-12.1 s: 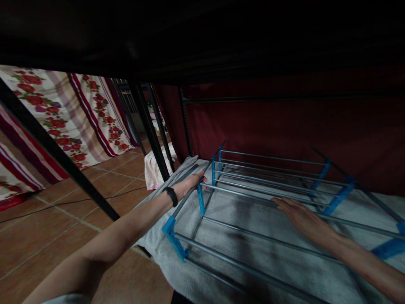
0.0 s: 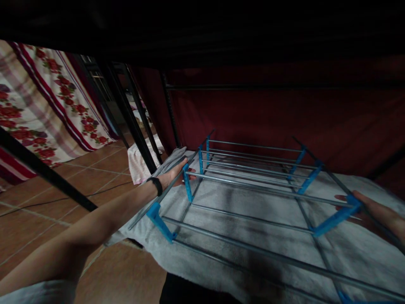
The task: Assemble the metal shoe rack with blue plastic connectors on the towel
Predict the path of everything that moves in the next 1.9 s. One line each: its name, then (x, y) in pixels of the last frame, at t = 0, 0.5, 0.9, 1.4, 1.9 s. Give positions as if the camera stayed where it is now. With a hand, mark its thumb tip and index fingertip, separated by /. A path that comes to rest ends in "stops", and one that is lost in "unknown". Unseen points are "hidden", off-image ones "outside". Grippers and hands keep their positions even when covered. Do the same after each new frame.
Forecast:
left hand: (187, 158)/(193, 170) (155, 183)/(163, 187) unknown

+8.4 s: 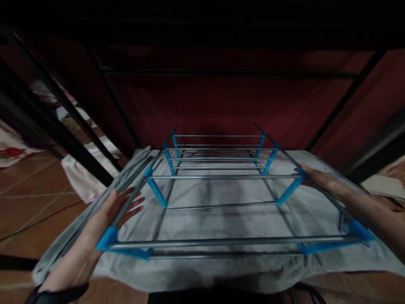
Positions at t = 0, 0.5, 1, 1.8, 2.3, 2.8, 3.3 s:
left hand: (110, 190)/(131, 190) (130, 228)/(128, 225) (167, 209)/(163, 201) (168, 210)/(167, 203) (167, 211)/(167, 207) stops

